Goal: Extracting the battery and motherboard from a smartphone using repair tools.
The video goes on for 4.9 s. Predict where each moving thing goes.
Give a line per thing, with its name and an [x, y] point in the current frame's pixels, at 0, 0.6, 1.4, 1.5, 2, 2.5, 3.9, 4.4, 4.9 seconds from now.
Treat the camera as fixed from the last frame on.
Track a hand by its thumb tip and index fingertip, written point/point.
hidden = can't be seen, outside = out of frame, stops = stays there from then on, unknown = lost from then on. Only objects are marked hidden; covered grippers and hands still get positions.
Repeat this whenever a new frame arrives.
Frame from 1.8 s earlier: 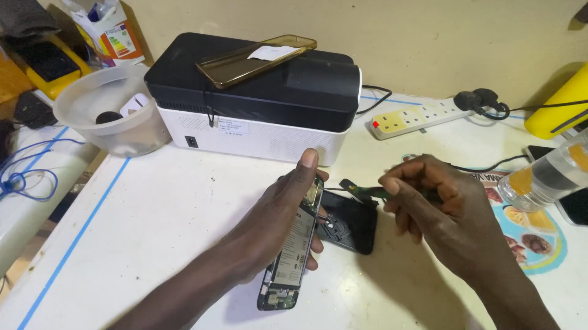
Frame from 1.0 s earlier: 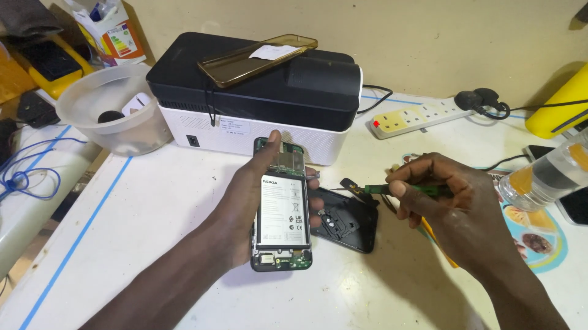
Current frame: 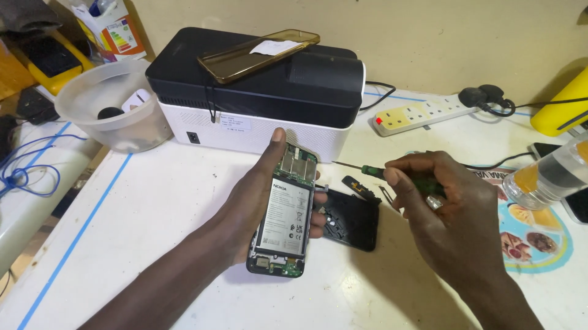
opened Nokia smartphone: [285, 211] [295, 211] [299, 219] [299, 217] [295, 214] [263, 180] [300, 213] [303, 218] [304, 220]
green-handled screwdriver: [404, 178] [426, 172] [418, 174] [408, 178] [393, 181] [371, 168] stops
thin metal scalpel blade: [387, 195] [387, 195] [387, 195] [387, 195] [387, 195] hidden [387, 205] [382, 210] [383, 218]
black phone back cover: [349, 220] [349, 220] [349, 220] [349, 220] [349, 220] [349, 220] [349, 220] [357, 230] [358, 235]
left hand: [278, 130]/[320, 182] [268, 130]/[340, 189] [286, 135]/[357, 192] [285, 132]/[357, 179] [279, 128]/[352, 184] [228, 96]/[309, 163] [277, 127]/[355, 173] [284, 133]/[358, 177] [287, 136]/[359, 179]
right hand: [391, 173]/[392, 172] [427, 158]/[427, 163] [404, 170]/[422, 181] [408, 180]/[416, 187] [400, 184]/[402, 179] [333, 209]/[332, 205] [392, 216]/[391, 215] [386, 221]/[396, 226] [394, 233]/[392, 212]

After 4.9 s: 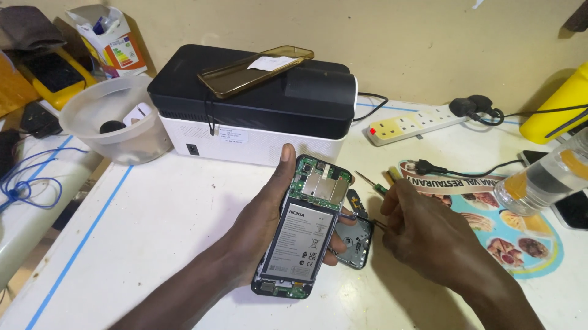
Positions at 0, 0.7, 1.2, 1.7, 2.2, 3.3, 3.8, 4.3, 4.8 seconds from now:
opened Nokia smartphone: [302, 227] [301, 228] [302, 234] [319, 257] [320, 258] [323, 257] stops
thin metal scalpel blade: [379, 225] [379, 230] [377, 217] [374, 199] [358, 194] hidden hidden hidden hidden
black phone back cover: [354, 241] [284, 207] stops
left hand: [285, 148]/[354, 187] [285, 150]/[350, 192] [288, 155]/[350, 189] [309, 177]/[362, 235] [309, 175]/[361, 235] [318, 179]/[363, 236] [320, 182]/[358, 241] [320, 182]/[362, 240] [316, 180]/[367, 230]
right hand: [390, 240]/[388, 219] [388, 243]/[384, 221] [399, 208]/[397, 210] [363, 207]/[369, 197] [360, 200]/[358, 192] [351, 208]/[355, 202] [355, 207]/[358, 209] [362, 211]/[358, 213] [358, 209]/[356, 206]

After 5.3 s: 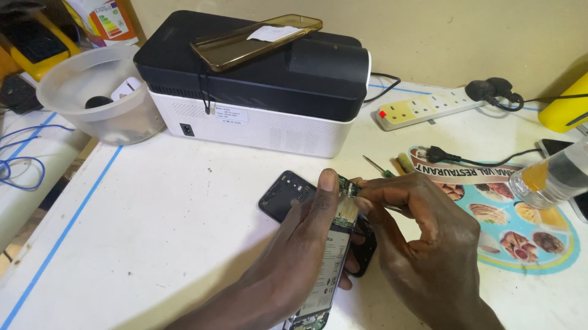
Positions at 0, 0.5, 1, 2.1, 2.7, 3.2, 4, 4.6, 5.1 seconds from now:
opened Nokia smartphone: [329, 255] [333, 257] [333, 258] [327, 256] [328, 255] [323, 247] [321, 244] [321, 248] [322, 249]
left hand: [327, 168]/[369, 216] [330, 170]/[372, 225] [329, 172]/[376, 232] [325, 168]/[372, 237] [320, 161]/[377, 222] [311, 157]/[371, 228] [311, 153]/[372, 220] [308, 151]/[377, 170] [309, 154]/[370, 188]
right hand: [362, 199]/[366, 201] [368, 203]/[367, 204] [373, 203]/[369, 206] [367, 205]/[363, 204] [361, 198]/[368, 207] [373, 189]/[369, 187] [382, 194]/[378, 196] [362, 213]/[360, 206] [361, 212]/[355, 207]

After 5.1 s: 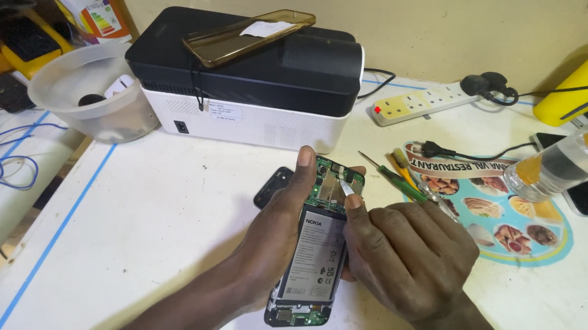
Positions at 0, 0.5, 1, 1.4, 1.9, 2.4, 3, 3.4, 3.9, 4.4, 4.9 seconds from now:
opened Nokia smartphone: [315, 244] [316, 246] [317, 255] [315, 254] [314, 254] [313, 251] [312, 250] [314, 254] [312, 245] [296, 221] [279, 199]
thin metal scalpel blade: [346, 187] [382, 150] [365, 165] [359, 166] [359, 164] [358, 161] [351, 172] [352, 170] [364, 160] [364, 167] hidden
left hand: [302, 149]/[363, 183] [314, 153]/[358, 184] [320, 159]/[366, 239] [319, 158]/[364, 234] [317, 159]/[356, 244] [317, 159]/[361, 219] [316, 158]/[359, 241] [318, 158]/[360, 222] [308, 150]/[361, 207] [281, 134]/[338, 174] [248, 111]/[328, 151]
right hand: [353, 205]/[347, 201] [368, 186]/[369, 161] [357, 196]/[355, 181] [357, 192]/[350, 179] [358, 188]/[353, 181] [355, 195]/[349, 180] [351, 192]/[353, 188] [361, 189]/[363, 187] [380, 173]/[373, 172] [370, 176]/[369, 179] [343, 201]/[327, 186]

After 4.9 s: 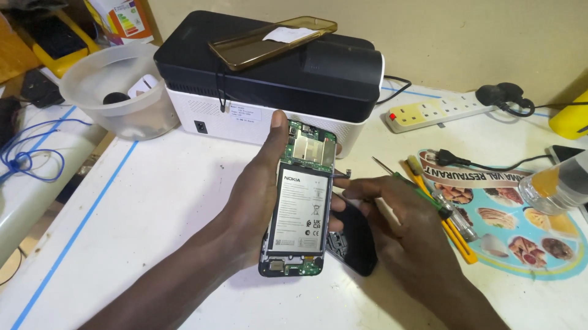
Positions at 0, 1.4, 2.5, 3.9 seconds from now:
opened Nokia smartphone: [299, 200] [335, 237] [340, 243] [338, 242]
thin metal scalpel blade: hidden [377, 179] [390, 177] [391, 177]
left hand: [274, 114]/[347, 156] [302, 151]/[382, 189] [315, 154]/[383, 167] [313, 152]/[384, 169]
right hand: [361, 205]/[345, 189] [387, 188]/[409, 174] [398, 185]/[416, 181] [406, 181]/[418, 185]

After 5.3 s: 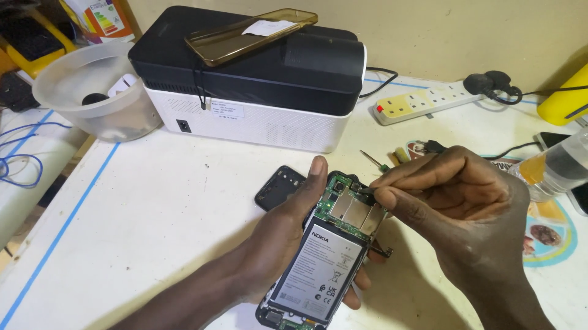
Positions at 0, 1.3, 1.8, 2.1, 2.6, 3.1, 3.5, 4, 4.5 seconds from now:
opened Nokia smartphone: [324, 257] [330, 266] [322, 258] [316, 270] [299, 158] [271, 167] [272, 164] [266, 165] [261, 163]
thin metal scalpel blade: [369, 191] [380, 208] [397, 179] hidden hidden hidden [372, 174] [360, 184] [348, 188]
left hand: [317, 159]/[374, 246] [334, 172]/[389, 252] [311, 150]/[383, 244] [326, 156]/[389, 193] [286, 145]/[278, 139] [302, 142]/[308, 124] [304, 145]/[312, 125] [297, 141]/[303, 126] [300, 149]/[300, 123]
right hand: [379, 197]/[403, 189] [398, 199]/[411, 205] [402, 180]/[411, 173] [357, 204]/[353, 196] [359, 190]/[360, 180] [376, 183]/[375, 160] [387, 174]/[387, 161] [378, 180]/[385, 153] [361, 192]/[381, 190]

